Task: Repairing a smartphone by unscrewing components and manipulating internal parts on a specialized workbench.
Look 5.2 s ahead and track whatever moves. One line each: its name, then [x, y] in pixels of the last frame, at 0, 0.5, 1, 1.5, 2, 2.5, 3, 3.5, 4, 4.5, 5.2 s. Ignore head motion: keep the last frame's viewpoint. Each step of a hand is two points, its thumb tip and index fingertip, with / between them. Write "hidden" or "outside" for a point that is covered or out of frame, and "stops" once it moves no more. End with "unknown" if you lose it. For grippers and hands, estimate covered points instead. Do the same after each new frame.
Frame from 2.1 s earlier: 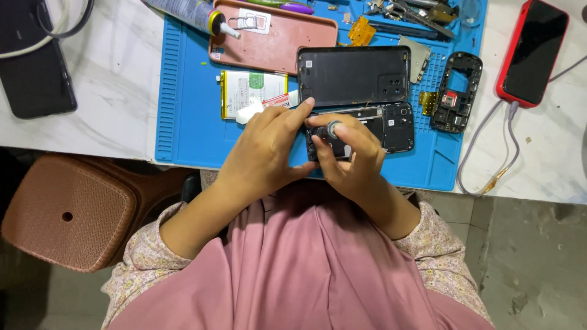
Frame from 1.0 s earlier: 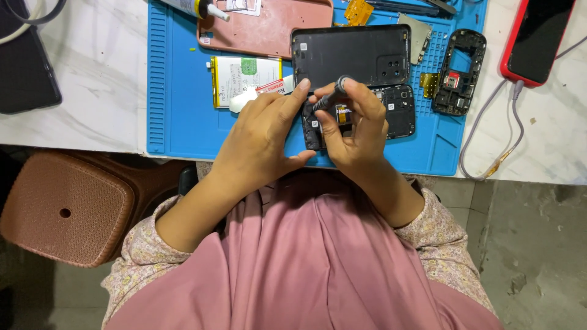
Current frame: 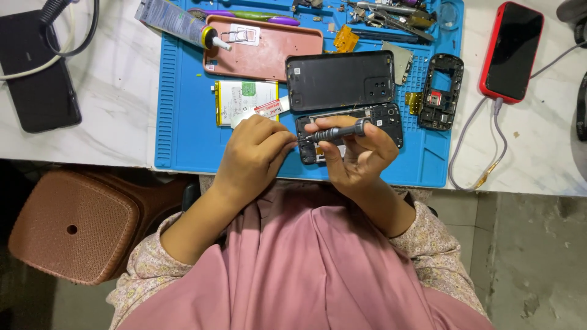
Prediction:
gray precision screwdriver: [334, 134] [384, 126] [390, 133] [329, 148] [323, 143] [324, 144] [322, 144] [319, 146] [321, 142] [319, 146] [317, 150]
left hand: [294, 136]/[294, 140] [250, 102]/[254, 104] [249, 104]/[250, 97] [306, 159]/[307, 121] [304, 158]/[303, 123] [305, 164]/[305, 118] [304, 163]/[307, 118] [301, 157]/[305, 123] [302, 155]/[302, 122] [302, 156]/[308, 121] [308, 153]/[312, 129]
right hand: [324, 145]/[369, 125] [371, 136]/[435, 123] [376, 142]/[435, 131] [325, 156]/[325, 157] [316, 153]/[320, 152] [317, 156]/[321, 153] [316, 154]/[320, 155] [315, 152]/[321, 156] [312, 154]/[317, 151] [318, 155]/[317, 155] [324, 154]/[320, 159]

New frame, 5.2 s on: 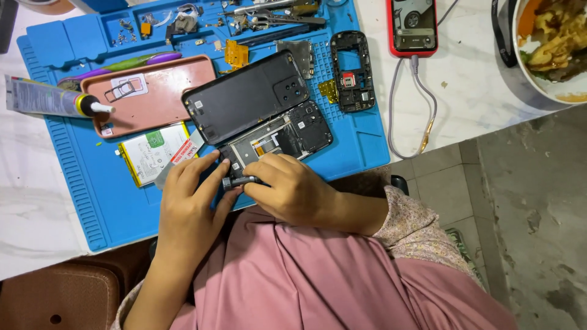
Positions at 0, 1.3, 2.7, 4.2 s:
gray precision screwdriver: [240, 182] [252, 184] [302, 160] [460, 11]
left hand: [237, 184]/[228, 162] [240, 190]/[238, 182] [167, 148]/[166, 160] [176, 171]/[181, 179]
right hand: [248, 183]/[248, 187] [256, 184]/[261, 187] [292, 176]/[328, 165] [454, 40]/[423, 15]

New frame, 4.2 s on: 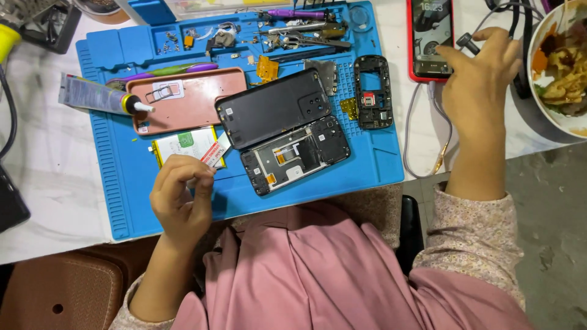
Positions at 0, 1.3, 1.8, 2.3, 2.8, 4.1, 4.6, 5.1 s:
gray precision screwdriver: [473, 48] [473, 37] [477, 38] [484, 35] [457, 26] [482, 26] outside [479, 6]
left hand: [203, 173]/[207, 181] [204, 169]/[208, 172] [205, 169]/[209, 172] [208, 169]/[211, 172] [211, 170]/[213, 172] stops
right hand: [467, 73]/[439, 49] [469, 53]/[437, 41] [473, 57]/[446, 40] [473, 53]/[451, 27] [454, 45]/[427, 21] [477, 40]/[446, 23] [451, 13]/outside [470, 21]/[447, 5]

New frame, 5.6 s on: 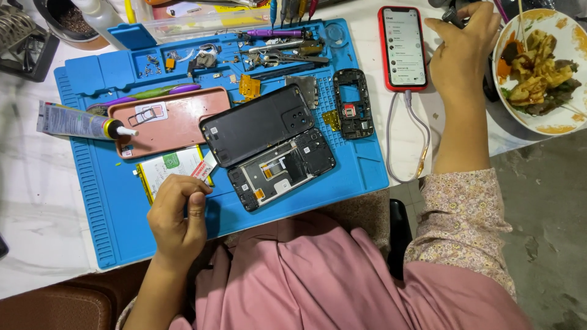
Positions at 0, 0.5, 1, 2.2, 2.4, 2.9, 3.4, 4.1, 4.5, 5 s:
gray precision screwdriver: [457, 21] [443, 29] [458, 50] [444, 76] [442, 77] [447, 71] [450, 68] [445, 64] [430, 64] [424, 68]
left hand: [197, 193]/[205, 198] [193, 188]/[197, 188] [205, 187]/[206, 189] [208, 191]/[208, 194] [206, 193]/[208, 198] stops
right hand: [456, 40]/[427, 19] [440, 48]/[414, 26] [452, 64]/[426, 44] [442, 78]/[414, 69] [440, 82]/[412, 70] [448, 82]/[418, 63] [448, 80]/[422, 62] [444, 76]/[416, 59] [432, 75]/[400, 61] [426, 73]/[396, 63]

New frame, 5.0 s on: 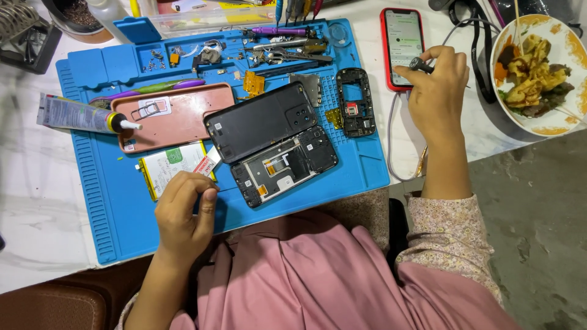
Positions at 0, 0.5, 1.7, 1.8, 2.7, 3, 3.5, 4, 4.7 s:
gray precision screwdriver: [426, 68] [456, 63] [448, 64] [450, 66] [445, 65] [440, 66] [444, 65] [451, 63] [453, 61]
left hand: [210, 189]/[213, 197] [213, 187]/[215, 195] [211, 189]/[214, 194] [212, 188]/[214, 194] [213, 189]/[215, 195] [213, 189]/[215, 195] [211, 190]/[213, 195] [213, 186]/[213, 188] [215, 183]/[216, 184]
right hand: [427, 73]/[398, 63] [455, 77]/[426, 57] [447, 79]/[421, 59] [447, 76]/[421, 63] [447, 78]/[417, 59] [444, 78]/[413, 60] [441, 70]/[416, 59] [446, 77]/[426, 55] [449, 78]/[426, 54]

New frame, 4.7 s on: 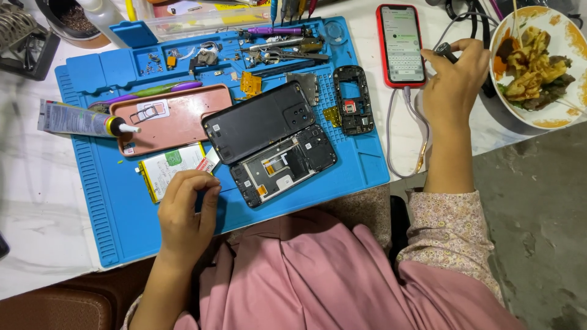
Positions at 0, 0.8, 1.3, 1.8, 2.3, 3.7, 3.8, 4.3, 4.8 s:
gray precision screwdriver: [450, 56] [448, 55] [462, 61] [423, 6] outside [447, 28] stops
left hand: [213, 184]/[214, 184] [217, 188]/[217, 190] [214, 186]/[214, 187] [235, 177]/[235, 177] [215, 97]/[210, 99] [221, 98]/[217, 99] [219, 98]/[216, 97] [225, 101]/[220, 102] [232, 108]/[220, 108]
right hand: [446, 73]/[423, 49] [441, 64]/[422, 47] [457, 82]/[430, 60] [423, 19]/[391, 6] [420, 12]/[392, 2] [420, 43]/[439, 28] stops

